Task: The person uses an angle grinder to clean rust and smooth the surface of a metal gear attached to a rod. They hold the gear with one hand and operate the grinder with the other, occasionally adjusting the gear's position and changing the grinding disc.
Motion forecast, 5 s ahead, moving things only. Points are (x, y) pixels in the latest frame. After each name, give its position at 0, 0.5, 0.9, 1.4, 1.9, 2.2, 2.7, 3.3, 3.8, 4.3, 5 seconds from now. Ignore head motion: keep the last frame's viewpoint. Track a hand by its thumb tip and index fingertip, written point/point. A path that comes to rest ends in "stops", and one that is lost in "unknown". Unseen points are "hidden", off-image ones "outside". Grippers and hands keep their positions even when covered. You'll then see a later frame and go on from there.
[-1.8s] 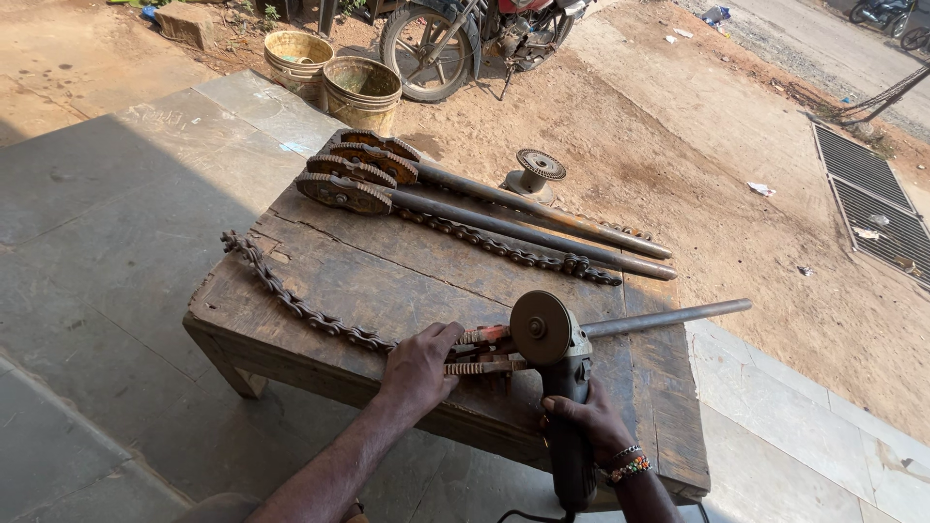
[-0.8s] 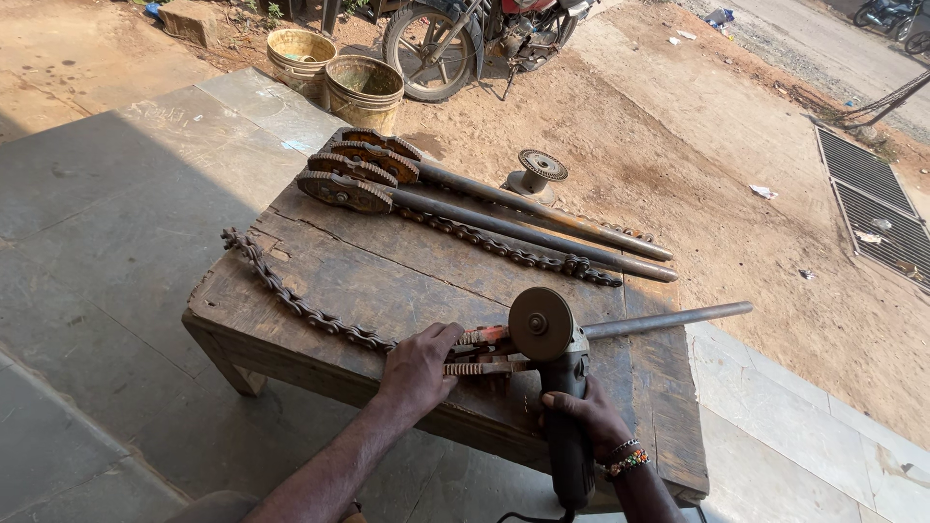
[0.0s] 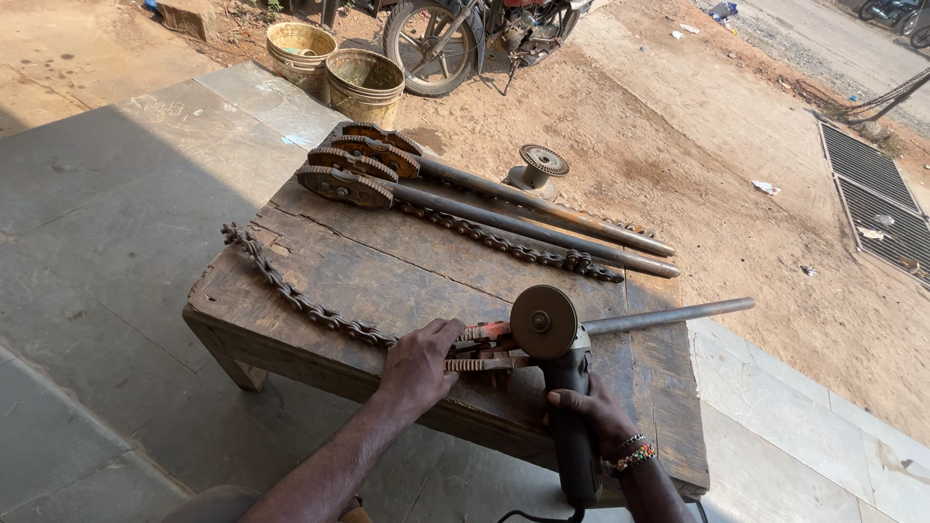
right hand: (554, 395)/(565, 381) (553, 396)/(565, 380) (558, 397)/(568, 383) (555, 393)/(565, 380) (557, 390)/(567, 374) (560, 390)/(564, 376) (562, 391)/(564, 367) (590, 364)/(561, 372) (555, 391)/(554, 382) stops

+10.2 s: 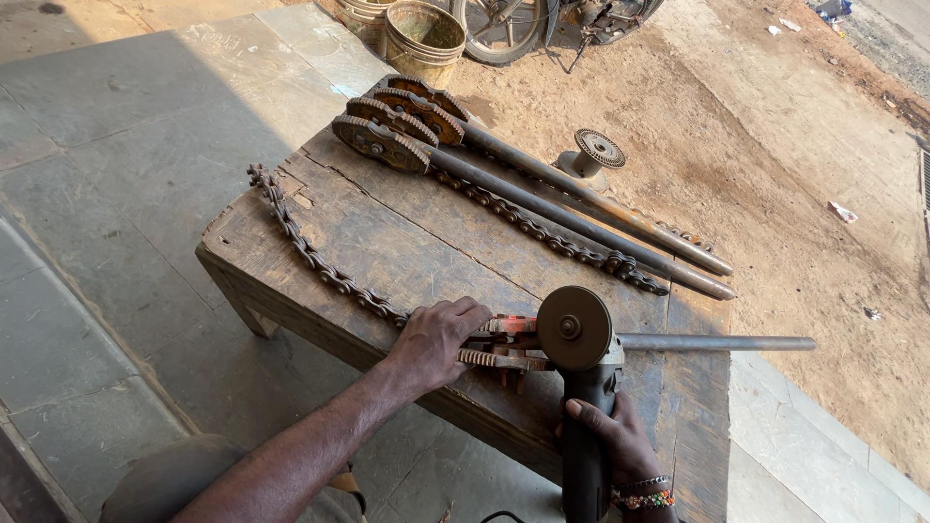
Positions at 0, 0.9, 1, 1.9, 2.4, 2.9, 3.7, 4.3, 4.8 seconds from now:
angle grinder: (587, 402) (587, 398) (587, 400) (589, 399) (589, 398) (602, 401) (634, 405) (656, 412) (645, 407)
chain pipe wrench with red toothed jaws: (507, 341) (506, 340) (507, 342) (507, 342) (506, 340) (508, 329) (511, 330) (507, 321) (507, 321)
brown grinding disc: (573, 327) (572, 322) (573, 325) (573, 323) (573, 322) (612, 326) (674, 332) (703, 339) (688, 332)
left hand: (463, 366)/(484, 319) (463, 364)/(485, 320) (464, 363)/(486, 318) (465, 365)/(485, 318) (466, 365)/(485, 318) (469, 362)/(476, 302) (461, 391)/(461, 303) (439, 511)/(453, 435) (428, 489)/(439, 457)
right hand: (574, 404)/(589, 397) (574, 400)/(585, 388) (575, 401)/(587, 390) (578, 399)/(590, 384) (577, 400)/(590, 382) (652, 387)/(589, 376) (648, 406)/(606, 373) (670, 415)/(626, 376) (662, 410)/(616, 370)

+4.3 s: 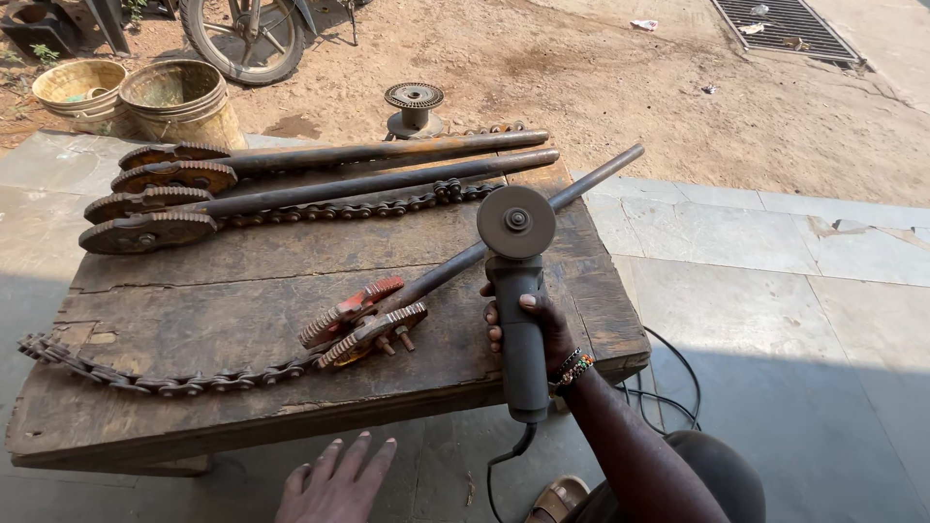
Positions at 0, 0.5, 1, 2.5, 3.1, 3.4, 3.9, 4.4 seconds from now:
angle grinder: (520, 305) (508, 308) (503, 299) (496, 301) (497, 301) (505, 300) stops
brown grinding disc: (516, 222) (502, 225) (497, 221) (493, 223) (491, 223) (498, 222) stops
left hand: (404, 516)/(387, 442) (401, 501)/(400, 466) outside/(410, 492) (377, 318)/(349, 287) (397, 391)/(370, 351) (382, 388)/(367, 371) (412, 439)/(404, 430) (412, 444)/(406, 432)
right hand: (526, 301)/(487, 292) (515, 301)/(475, 293) (510, 299)/(471, 290) (502, 296)/(468, 293) (504, 296)/(469, 294) (511, 295)/(474, 292) stops

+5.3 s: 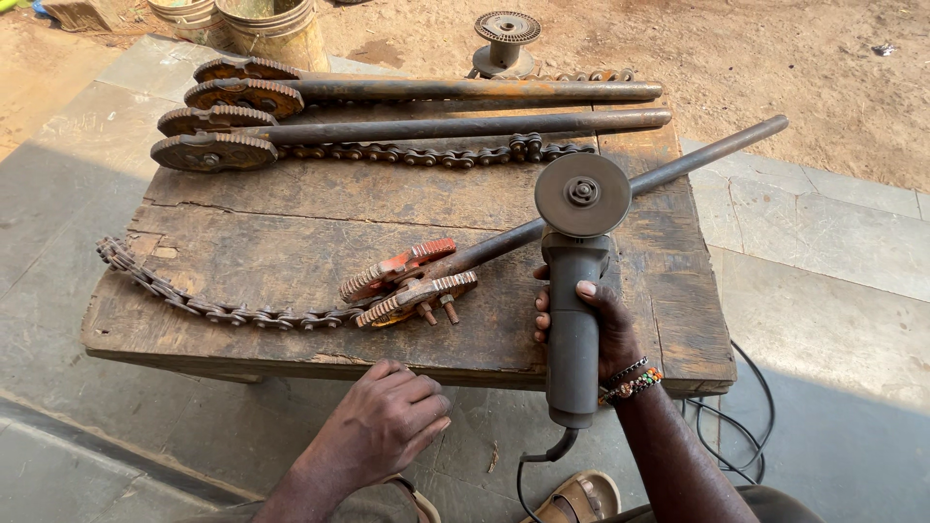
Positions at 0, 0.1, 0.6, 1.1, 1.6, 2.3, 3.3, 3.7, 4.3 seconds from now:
angle grinder: (575, 288) (574, 289) (581, 290) (497, 484) outside outside outside outside outside
brown grinding disc: (581, 195) (580, 196) (595, 193) (488, 407) (551, 510) outside (515, 517) (502, 512) (521, 442)
left hand: (446, 426)/(440, 415) (444, 417)/(436, 408) (457, 391)/(449, 382) (471, 497)/(468, 365) outside/(531, 467) (509, 510)/(526, 520) (493, 514)/(511, 519) (450, 471)/(488, 485) (437, 507)/(453, 424)
right hand: (586, 286)/(543, 274) (584, 287)/(541, 272) (592, 289)/(543, 270) (560, 468)/(479, 478) outside/(532, 449) outside/(535, 472) (538, 490)/(527, 481) outside outside/(530, 493)

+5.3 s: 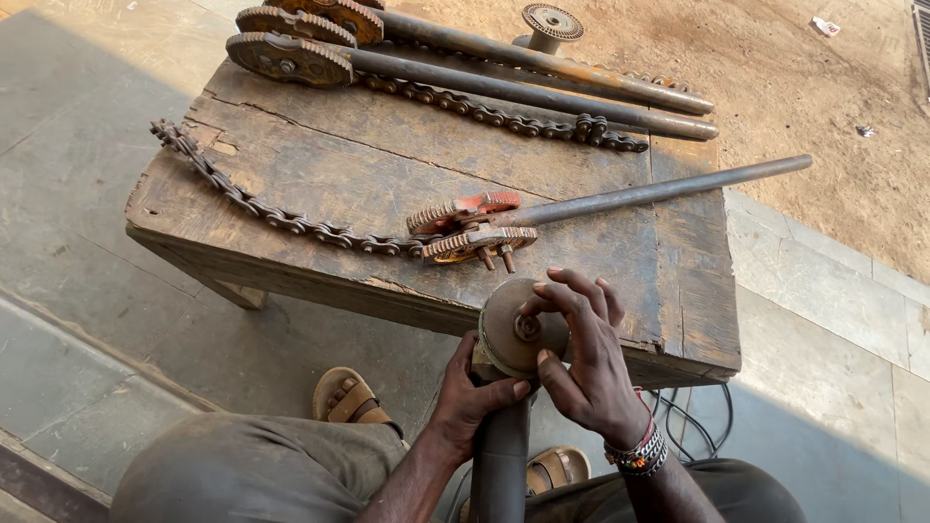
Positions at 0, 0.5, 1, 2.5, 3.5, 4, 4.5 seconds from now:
angle grinder: (504, 414) (504, 412) (508, 422) (510, 426) hidden hidden (530, 440)
brown grinding disc: (525, 325) (522, 337) (521, 333) (633, 262) stops
left hand: (526, 386)/(510, 334) (523, 388)/(513, 330) (523, 389)/(509, 330) (528, 398)/(519, 341) (528, 386)/(515, 362) unknown
right hand: (551, 359)/(542, 285) (548, 356)/(552, 285) (541, 383)/(554, 281) (564, 345)/(600, 265) (518, 344)/(539, 310) outside outside

